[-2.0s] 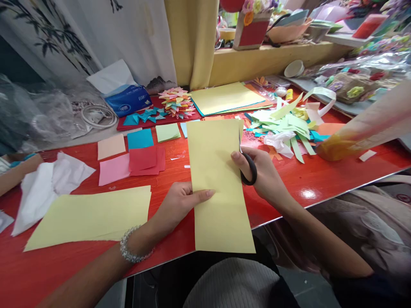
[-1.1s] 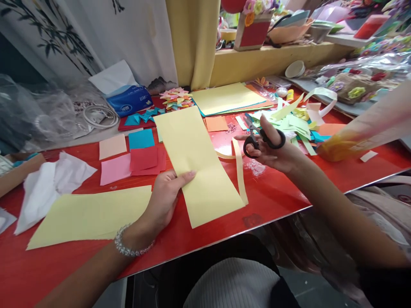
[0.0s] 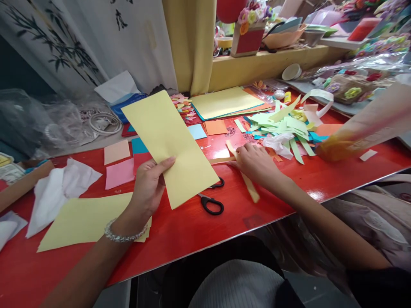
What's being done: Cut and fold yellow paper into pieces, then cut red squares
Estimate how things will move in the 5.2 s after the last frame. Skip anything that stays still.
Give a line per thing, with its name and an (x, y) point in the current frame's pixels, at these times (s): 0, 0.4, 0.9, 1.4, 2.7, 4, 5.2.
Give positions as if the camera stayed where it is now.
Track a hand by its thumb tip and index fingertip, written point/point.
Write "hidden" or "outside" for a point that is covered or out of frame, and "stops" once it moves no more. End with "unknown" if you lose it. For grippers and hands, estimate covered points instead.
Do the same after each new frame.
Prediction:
black-handled scissors: (205, 197) (205, 197) (205, 197) (246, 167) (259, 168) stops
folded yellow paper sheet: (172, 147) (183, 155) (183, 155) (186, 155) (197, 164) (205, 166) (197, 213)
thin yellow paper offcut strip: (239, 166) (282, 102) (288, 108) stops
left hand: (176, 156)/(177, 154) (184, 164)/(186, 161) (186, 163)/(188, 162) (188, 166)/(191, 162) (195, 172)/(198, 171) (191, 168)/(196, 175) (188, 164)/(192, 171)
right hand: (231, 159)/(237, 155) (285, 102)/(288, 105) (230, 173)/(221, 159) (251, 171)/(252, 170) (233, 170)/(226, 167) (223, 125)/(215, 137) (176, 153)/(182, 158)

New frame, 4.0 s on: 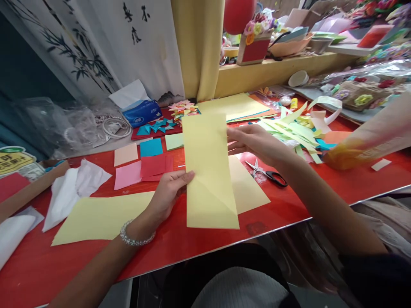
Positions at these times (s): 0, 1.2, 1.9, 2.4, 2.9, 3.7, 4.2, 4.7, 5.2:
folded yellow paper sheet: (209, 171) (201, 217) (232, 191) (223, 219) (223, 225) (229, 177) (226, 177) (206, 226) (205, 223)
left hand: (195, 173)/(201, 180) (193, 169)/(196, 175) (218, 221)/(208, 242) (197, 171)/(199, 174) (198, 175)/(196, 180) (211, 196)/(206, 204) (217, 216)/(218, 223) (198, 174)/(197, 176) (197, 175)/(193, 182)
right hand: (227, 133)/(220, 144) (182, 158)/(188, 162) (216, 141)/(217, 144) (198, 164)/(204, 169) (194, 167)/(198, 173) (223, 128)/(223, 133) (221, 133)/(231, 139) (189, 169)/(200, 174) (193, 164)/(201, 171)

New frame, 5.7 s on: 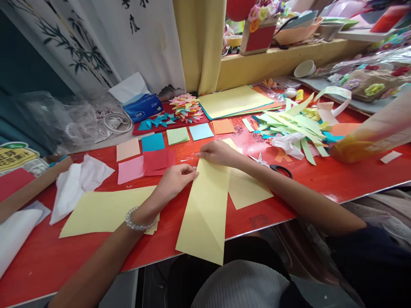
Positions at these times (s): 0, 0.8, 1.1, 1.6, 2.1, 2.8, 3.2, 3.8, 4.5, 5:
folded yellow paper sheet: (207, 208) (227, 176) (233, 170) (224, 222) (219, 225) (215, 203) (228, 172) (250, 175) (287, 166) (308, 170)
single yellow paper piece: (244, 182) (244, 182) (244, 182) (244, 182) (244, 182) (244, 182) (244, 182) (244, 182) (243, 185) (174, 201)
left hand: (200, 172)/(197, 179) (206, 194)/(201, 200) (202, 214)/(198, 220) (204, 170)/(201, 175) (200, 171)/(196, 176) (204, 174)/(198, 182) (213, 188)/(205, 194) (211, 193)/(211, 199) (255, 242)/(252, 210) unknown
right hand: (197, 154)/(205, 160) (221, 133)/(224, 138) (225, 130)/(232, 136) (198, 165)/(212, 169) (197, 166)/(204, 172) (202, 145)/(212, 152) (224, 124)/(230, 131) (232, 132)/(237, 138) (242, 126)/(247, 136) (259, 119)/(266, 130)

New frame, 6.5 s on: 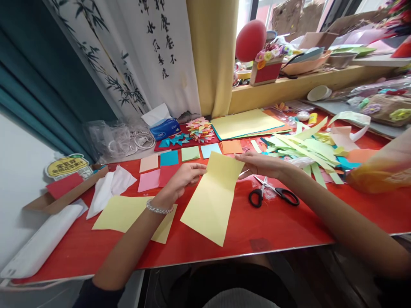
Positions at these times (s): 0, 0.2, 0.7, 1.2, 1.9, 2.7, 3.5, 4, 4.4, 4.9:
folded yellow paper sheet: (214, 197) (221, 196) (245, 203) (234, 221) (224, 225) (225, 227) (232, 243) (228, 250) stops
left hand: (209, 172)/(209, 172) (207, 175)/(207, 172) (205, 176)/(211, 176) (204, 190)/(206, 188) (209, 206)/(208, 184) (211, 199)/(208, 183) (210, 197)/(204, 196) (212, 196)/(208, 199) (211, 195)/(207, 197) (212, 193)/(209, 194)
right hand: (233, 155)/(230, 167) (228, 164)/(227, 168) (224, 158)/(225, 173) (222, 181)/(212, 169) (215, 192)/(211, 178) (214, 191)/(211, 180) (212, 195)/(209, 187) (212, 192)/(211, 197) stops

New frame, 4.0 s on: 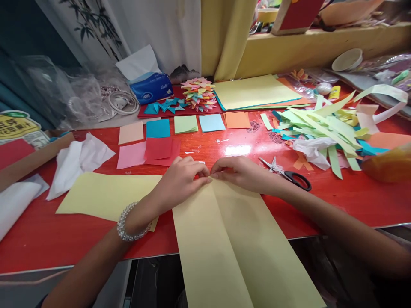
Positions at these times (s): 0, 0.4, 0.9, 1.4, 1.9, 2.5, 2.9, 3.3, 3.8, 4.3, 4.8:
folded yellow paper sheet: (232, 244) (230, 243) (232, 242) (234, 232) (224, 222) (230, 223) (235, 219) (234, 212) (230, 207) stops
left hand: (213, 179)/(207, 182) (212, 178)/(207, 180) (214, 175)/(210, 177) (204, 181)/(210, 170) (206, 195)/(209, 169) (210, 192)/(216, 172) (213, 189)/(204, 161) (208, 184)/(210, 162) (211, 183)/(212, 161) (215, 184)/(213, 161) (216, 184)/(214, 161)
right hand: (214, 175)/(212, 180) (213, 175)/(213, 180) (214, 171)/(213, 178) (222, 180)/(214, 162) (242, 179)/(247, 142) (228, 179)/(217, 160) (222, 205)/(231, 168) (222, 178)/(220, 154) (221, 172)/(214, 156) stops

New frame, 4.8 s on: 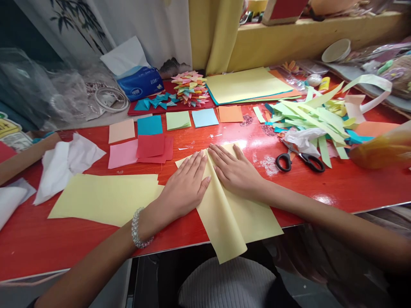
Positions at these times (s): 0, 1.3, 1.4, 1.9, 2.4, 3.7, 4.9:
folded yellow paper sheet: (225, 201) (208, 191) (209, 191) (218, 189) stops
left hand: (210, 179)/(208, 157) (198, 165)/(200, 147) (206, 172)/(205, 151) (212, 177)/(207, 155) stops
right hand: (215, 167)/(208, 151) (215, 160)/(210, 142) (213, 164)/(209, 147) stops

